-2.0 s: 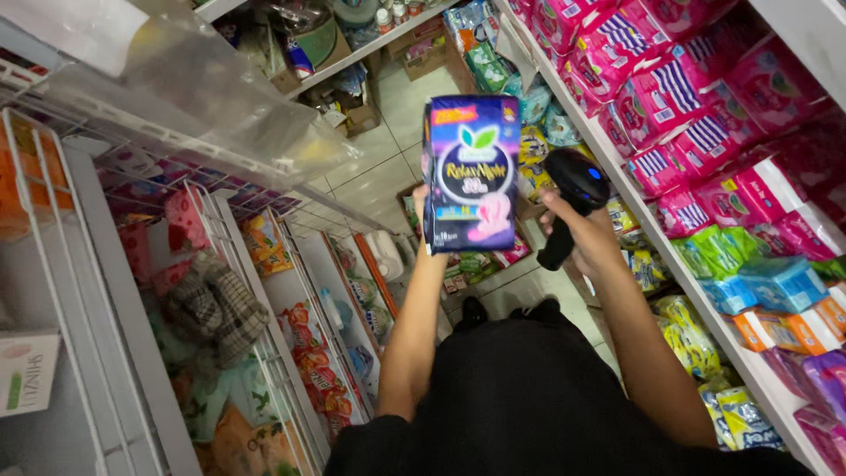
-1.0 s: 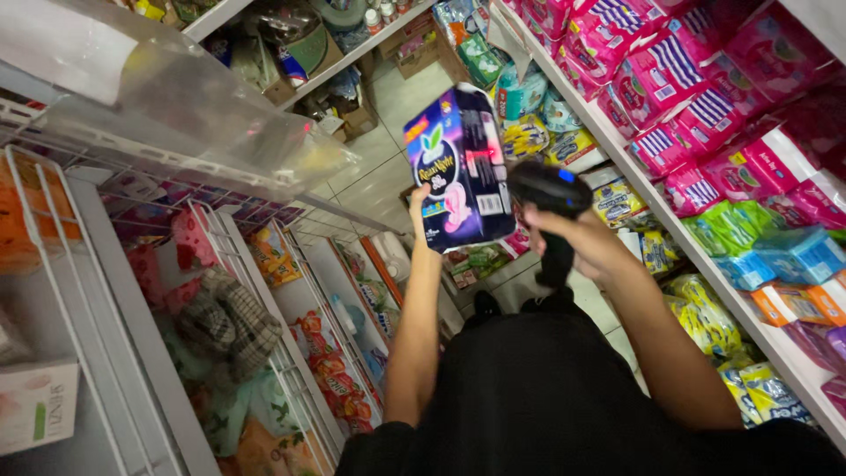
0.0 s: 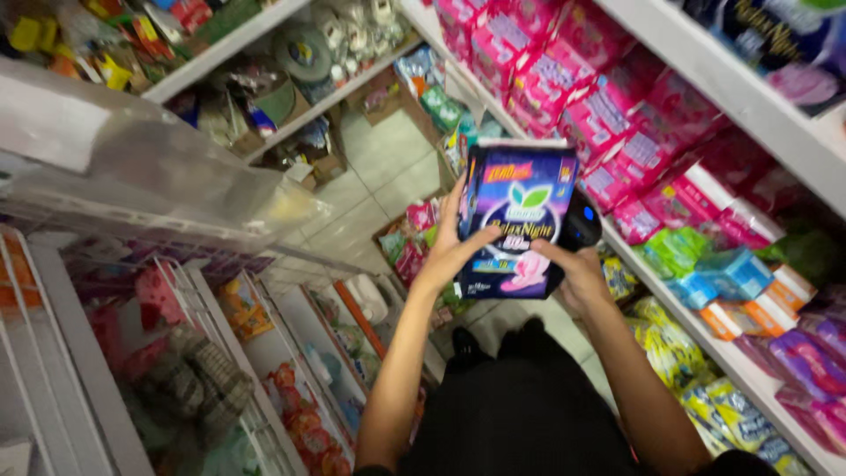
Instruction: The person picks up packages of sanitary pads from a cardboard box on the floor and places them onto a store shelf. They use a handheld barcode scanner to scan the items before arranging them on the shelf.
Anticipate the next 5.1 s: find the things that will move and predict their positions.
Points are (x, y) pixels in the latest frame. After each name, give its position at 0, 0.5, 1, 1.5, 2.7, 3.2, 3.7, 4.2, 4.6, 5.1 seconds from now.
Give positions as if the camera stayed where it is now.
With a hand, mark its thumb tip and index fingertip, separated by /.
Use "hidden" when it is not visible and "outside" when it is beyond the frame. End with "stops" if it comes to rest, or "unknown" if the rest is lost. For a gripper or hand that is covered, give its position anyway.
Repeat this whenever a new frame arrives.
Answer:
large dark blue Relax Night pad pack: (516, 221) (551, 222) (622, 235) (613, 243) outside outside outside outside outside outside
black handheld barcode scanner: (579, 225) (650, 216) (760, 241) hidden (699, 72) hidden hidden hidden hidden hidden
left hand: (495, 229)/(463, 174) (523, 233)/(493, 171) (604, 237)/(600, 162) (581, 248)/(631, 252) (545, 37)/outside outside outside outside outside outside
right hand: (533, 248)/(543, 214) (571, 249)/(584, 205) (636, 280)/(666, 242) (681, 279)/(637, 264) (648, 170)/(676, 145) outside outside outside outside outside

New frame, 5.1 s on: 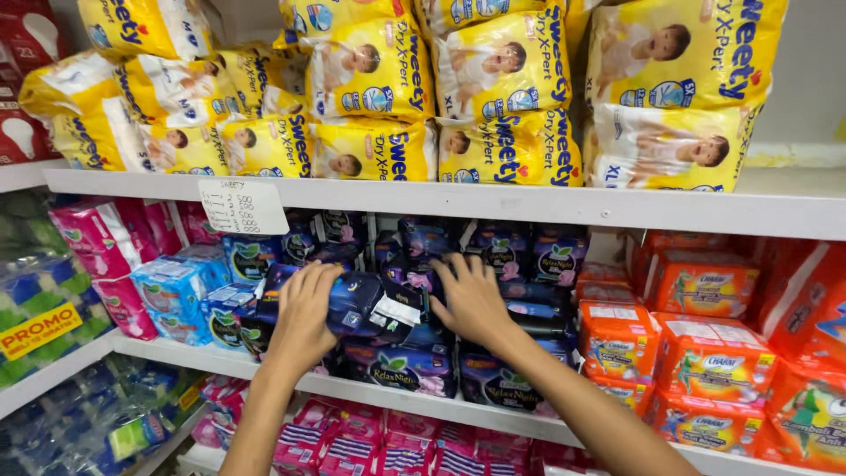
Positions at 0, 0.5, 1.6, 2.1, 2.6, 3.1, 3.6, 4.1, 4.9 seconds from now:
large dark blue Relax Night pad pack: (346, 303) (339, 315) (317, 307) (342, 306) (365, 312) (394, 296) (406, 287) (408, 288) (392, 289)
small dark purple Relax Night pad pack: (412, 280) (412, 280) (418, 283) (422, 275) (387, 247) (407, 243) (484, 253) (493, 266) (458, 300)
left hand: (339, 319)/(340, 270) (332, 330)/(340, 283) (304, 322)/(319, 272) (344, 328)/(357, 276) (352, 325)/(379, 280) (388, 316)/(408, 265) (415, 295)/(426, 248) (420, 297)/(438, 250) (403, 296)/(369, 265)
right hand: (433, 302)/(437, 261) (410, 302)/(410, 254) (424, 302)/(419, 247) (420, 279)/(431, 228) (392, 237)/(407, 208) (417, 246)/(435, 206) (508, 281)/(520, 238) (519, 296)/(530, 254) (474, 320)/(499, 270)

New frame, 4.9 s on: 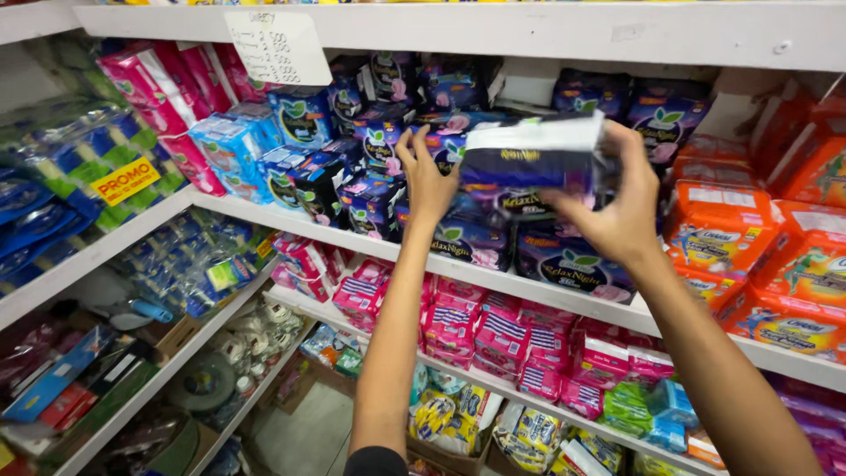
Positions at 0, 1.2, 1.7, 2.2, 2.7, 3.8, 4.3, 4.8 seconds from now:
large dark blue Relax Night pad pack: (449, 152) (470, 154) stops
small dark purple Relax Night pad pack: (531, 165) (361, 162) (365, 157) (361, 160) (369, 143) stops
left hand: (461, 161)/(425, 123) (374, 186)/(318, 152) (387, 181)/(338, 147) (384, 187)/(325, 151) (403, 390)/(416, 373) outside outside outside
right hand: (547, 191)/(592, 129) (375, 184)/(393, 129) (399, 202)/(403, 156) (423, 217)/(427, 191) (410, 367)/(393, 350) outside outside (479, 463)/outside

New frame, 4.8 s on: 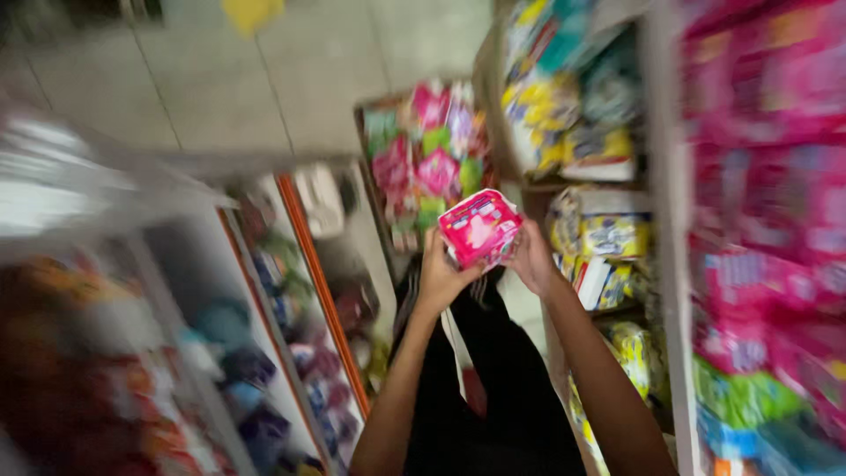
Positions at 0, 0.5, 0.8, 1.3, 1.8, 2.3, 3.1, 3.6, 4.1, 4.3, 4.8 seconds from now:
black handheld barcode scanner: hidden hidden hidden hidden hidden outside (625, 423) (657, 444) (661, 390) (674, 394) (695, 411)
pink Active Day pad pack: (480, 229) (659, 223) outside hidden hidden hidden (591, 415) (622, 423) (608, 379) (609, 380) (626, 422)
left hand: (483, 262)/(457, 220) (628, 263)/(560, 116) outside unknown
right hand: (527, 217)/(499, 215) (656, 274)/(720, 198) unknown

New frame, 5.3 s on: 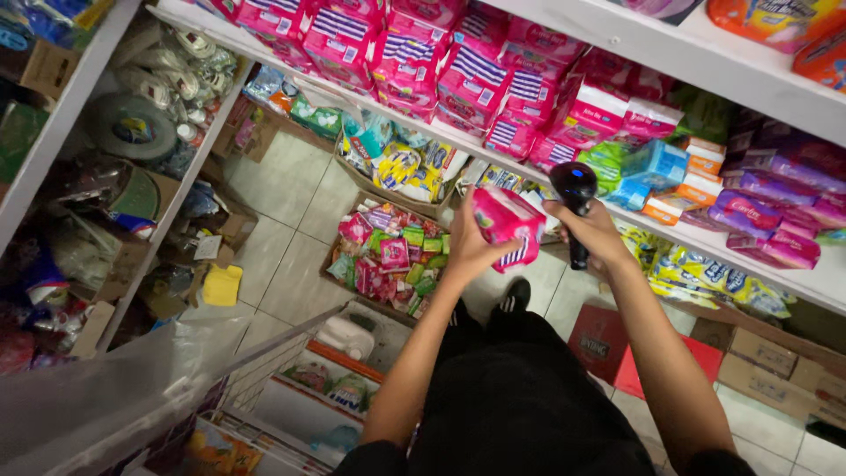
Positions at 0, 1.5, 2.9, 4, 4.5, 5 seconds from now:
black handheld barcode scanner: (574, 198) (599, 174) (467, 256) (474, 225) (511, 210) (519, 238)
pink Active Day pad pack: (509, 225) (541, 97) hidden hidden hidden hidden
pink Active Day pad pack: (394, 254) (394, 254) (397, 244) (388, 240) (446, 239) (426, 250)
left hand: (522, 242)/(468, 182) (548, 128)/(519, 82) (418, 254)/(389, 246) (352, 251)/(383, 219) (408, 263)/(405, 220) (392, 253)/(415, 233)
right hand: (549, 209)/(553, 211) (584, 187)/(578, 191) (466, 269)/(468, 265) (467, 250)/(468, 241) (490, 237)/(492, 220) (513, 267)/(519, 257)

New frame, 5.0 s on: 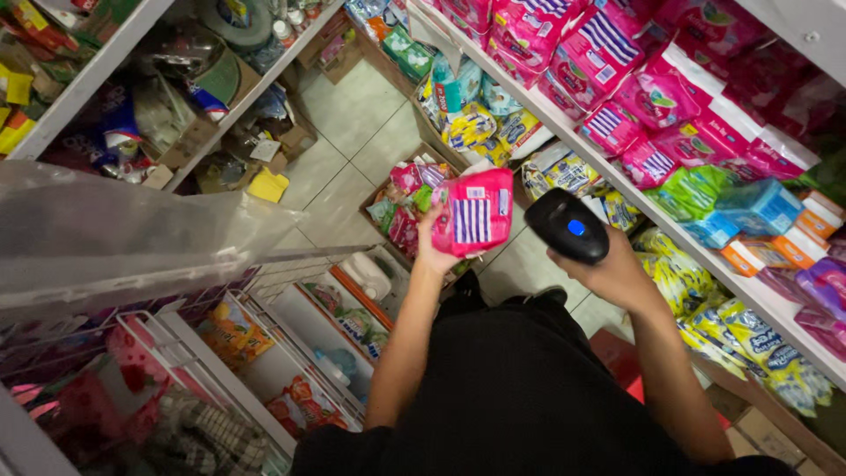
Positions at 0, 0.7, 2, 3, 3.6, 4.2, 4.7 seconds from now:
black handheld barcode scanner: (568, 227) (592, 237) (556, 196) (553, 160) (475, 206) (470, 200) (482, 195)
pink Active Day pad pack: (472, 213) (484, 204) (505, 161) hidden hidden hidden hidden
pink pad pack with white edge: (403, 230) (403, 230) (403, 230) (403, 230) (403, 230) (403, 231) (432, 214)
left hand: (439, 205)/(466, 194) (467, 204)/(468, 183) (517, 202)/(470, 142) (489, 82)/(452, 45) (453, 241)/(440, 238) (418, 230)/(404, 212) (442, 221)/(405, 217)
right hand: (552, 252)/(561, 245) (567, 255)/(562, 245) (521, 223)/(549, 200) (540, 177)/(541, 175) (472, 219)/(472, 211) (469, 213)/(473, 205) (476, 212)/(476, 213)

